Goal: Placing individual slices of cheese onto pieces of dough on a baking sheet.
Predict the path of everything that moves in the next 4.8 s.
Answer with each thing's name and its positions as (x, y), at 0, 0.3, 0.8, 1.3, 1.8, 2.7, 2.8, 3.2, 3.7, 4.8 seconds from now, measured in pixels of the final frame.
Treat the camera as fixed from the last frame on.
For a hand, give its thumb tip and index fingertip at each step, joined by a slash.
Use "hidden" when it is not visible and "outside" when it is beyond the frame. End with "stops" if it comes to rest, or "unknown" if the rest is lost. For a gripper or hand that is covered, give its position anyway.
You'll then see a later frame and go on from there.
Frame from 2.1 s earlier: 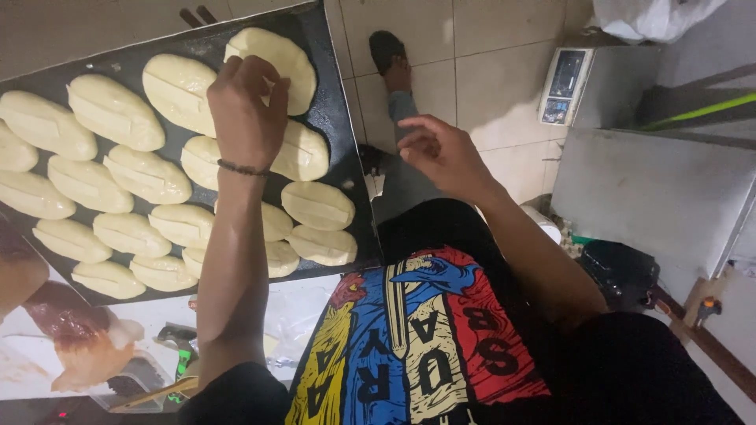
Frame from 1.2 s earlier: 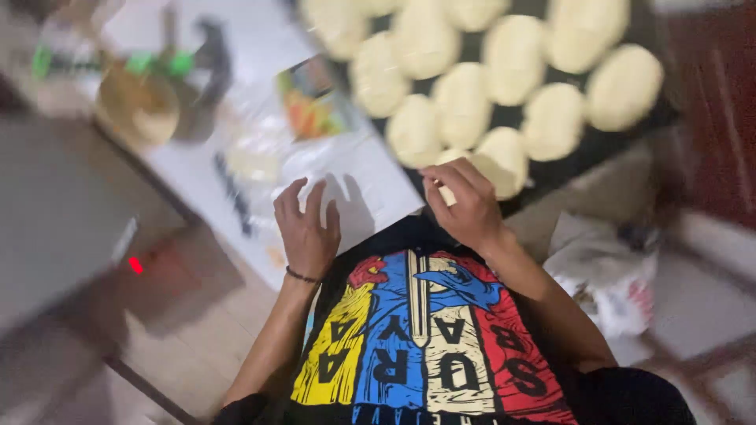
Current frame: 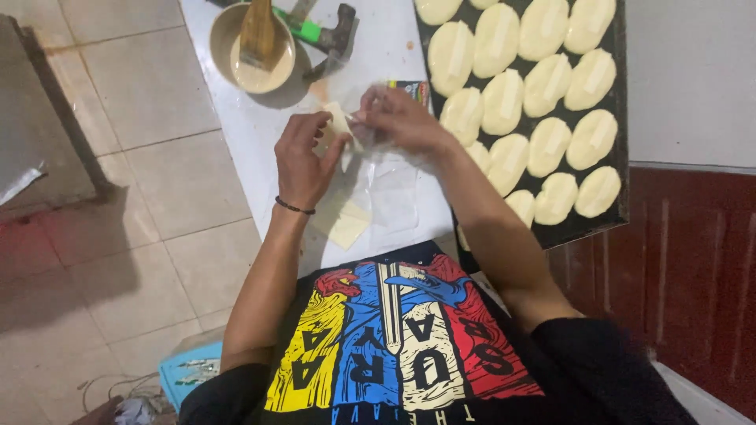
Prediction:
pale cheese strip: (338, 120) (340, 120) (328, 136) (358, 173) (499, 204) (614, 242) (615, 241) (635, 181) (632, 170) (645, 163)
clear plastic cheese wrapper: (360, 133) (359, 149) (367, 136) (341, 142) stops
left hand: (345, 133)/(329, 117) (351, 128)/(335, 113) (321, 133)/(311, 109) (371, 178)/(362, 156) (512, 209)/(518, 182) (621, 252)/(645, 241) (627, 248)/(652, 239) (635, 182)/(645, 179) (626, 171)/(644, 170) (601, 217)/(593, 210)
right hand: (353, 122)/(355, 119) (360, 132)/(341, 116) (382, 126)/(375, 100) (412, 190)/(445, 139) (502, 219)/(495, 209) (603, 247)/(600, 247) (601, 243)/(599, 244) (628, 251)/(622, 249) (645, 252)/(638, 249) (607, 224)/(613, 196)

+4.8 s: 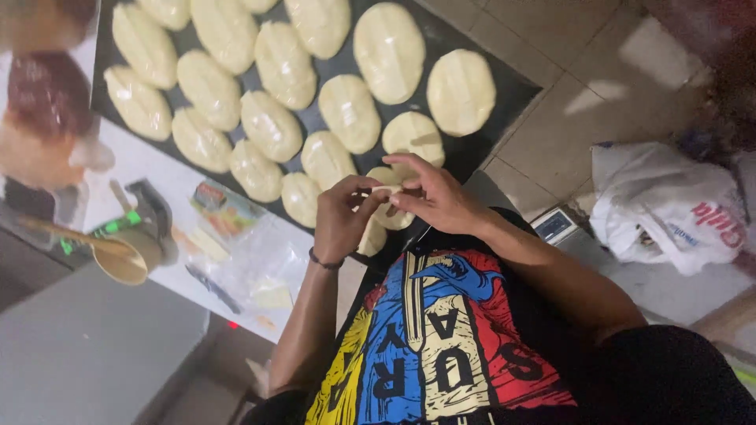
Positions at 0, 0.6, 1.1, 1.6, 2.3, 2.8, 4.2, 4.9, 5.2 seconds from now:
pale cheese strip: (209, 246) (209, 246) (209, 246) (209, 246) (209, 246) (179, 274) (172, 292) (167, 315) (202, 301)
clear plastic cheese wrapper: (219, 251) (219, 251) (219, 251) (219, 251) (219, 251) (200, 279) (213, 279) (203, 240) (203, 240)
left hand: (387, 191)/(381, 184) (356, 145)/(360, 141) (356, 132)/(352, 137) (215, 250)/(212, 240) (187, 310)/(175, 310) (125, 320)/(135, 323) (134, 319)/(124, 314) (132, 341)/(132, 332) (189, 324)/(171, 313)
right hand: (395, 197)/(384, 155) (753, 290)/outside unknown

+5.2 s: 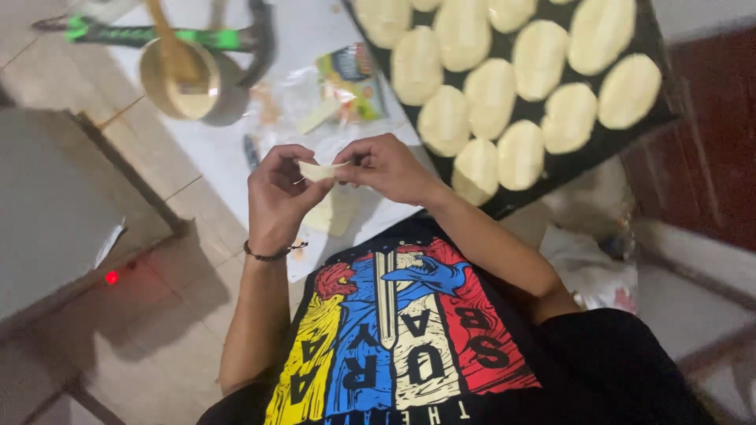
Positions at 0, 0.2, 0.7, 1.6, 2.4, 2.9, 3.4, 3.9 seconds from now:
pale cheese strip: (317, 171) (378, 168) (487, 164) (509, 118) (503, 114) (500, 122) stops
left hand: (329, 180)/(311, 159) (399, 177)/(387, 151) (517, 178)/(526, 160) (515, 133)/(540, 119) (511, 117)/(526, 110) (478, 202)/(484, 175) (448, 125)/(449, 116) (434, 77)/(439, 62)
right hand: (335, 175)/(332, 167) (399, 172)/(394, 165) (510, 175)/(505, 174) (561, 204)/(553, 191) (564, 202)/(555, 189) (491, 193)/(490, 166) (472, 196)/(472, 172) (504, 199)/(503, 179)

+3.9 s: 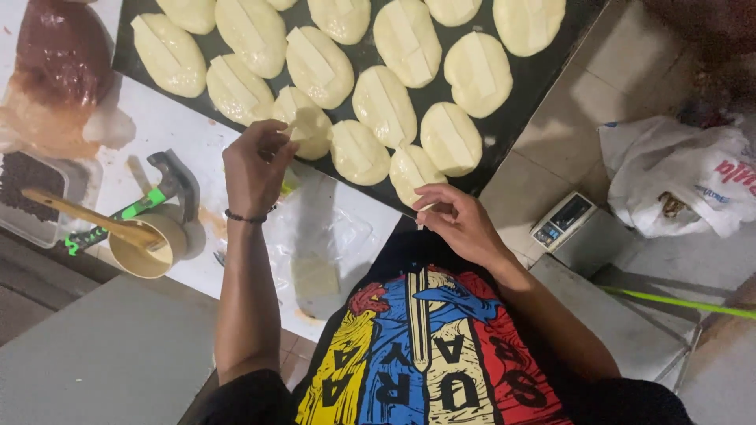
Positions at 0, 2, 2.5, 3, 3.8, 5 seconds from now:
pale cheese strip: (252, 212) (252, 212) (252, 212) (252, 212) (241, 244) (237, 313)
clear plastic cheese wrapper: (243, 218) (243, 218) (243, 218) (243, 218) (258, 250) (265, 237)
right hand: (421, 216)/(415, 193) (551, 181)/(558, 167) (530, 179)/(540, 160) (256, 209)/(249, 191) (215, 251)/(223, 251) (243, 302)/(209, 268)

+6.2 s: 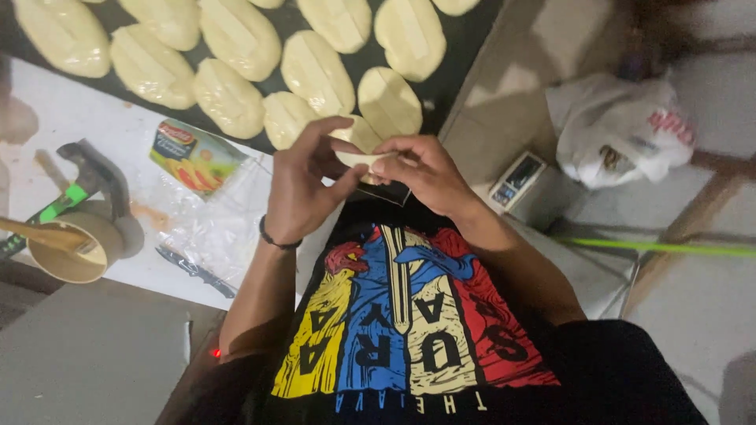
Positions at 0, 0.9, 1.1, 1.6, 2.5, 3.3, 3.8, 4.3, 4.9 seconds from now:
pale cheese strip: (363, 159) (383, 98) (364, 90) (436, 62) (448, 64) (347, 116) (334, 127) (373, 116) (396, 100)
left hand: (363, 170)/(350, 123) (371, 104)/(382, 92) (374, 75)/(387, 67) outside outside (341, 117)/(350, 106) (337, 131)/(338, 119) outside outside
right hand: (374, 165)/(367, 165) (375, 106)/(382, 94) (373, 84)/(372, 76) (442, 59)/(443, 49) (448, 57)/(447, 54) (348, 118)/(347, 102) (345, 126)/(333, 122) (375, 120)/(365, 107) (399, 100)/(387, 95)

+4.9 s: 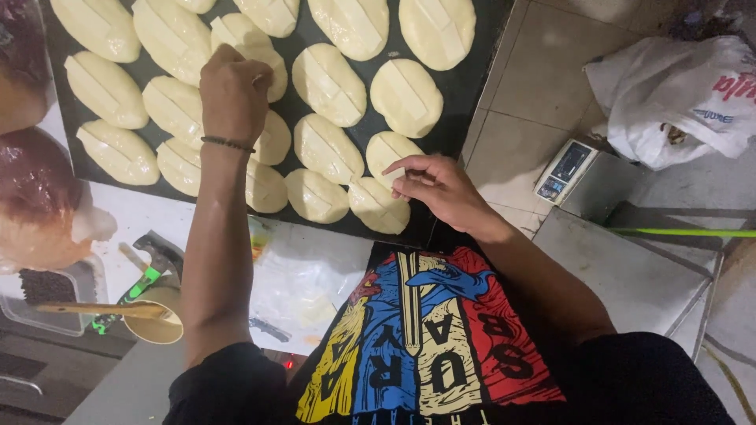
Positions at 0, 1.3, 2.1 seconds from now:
pale cheese strip: (393, 177) (269, 251) (257, 214)
left hand: (261, 76)/(272, 77) (281, 237)/(282, 236) (254, 218)/(254, 217)
right hand: (394, 182)/(384, 175) (323, 254)/(306, 220) (336, 267)/(322, 245)

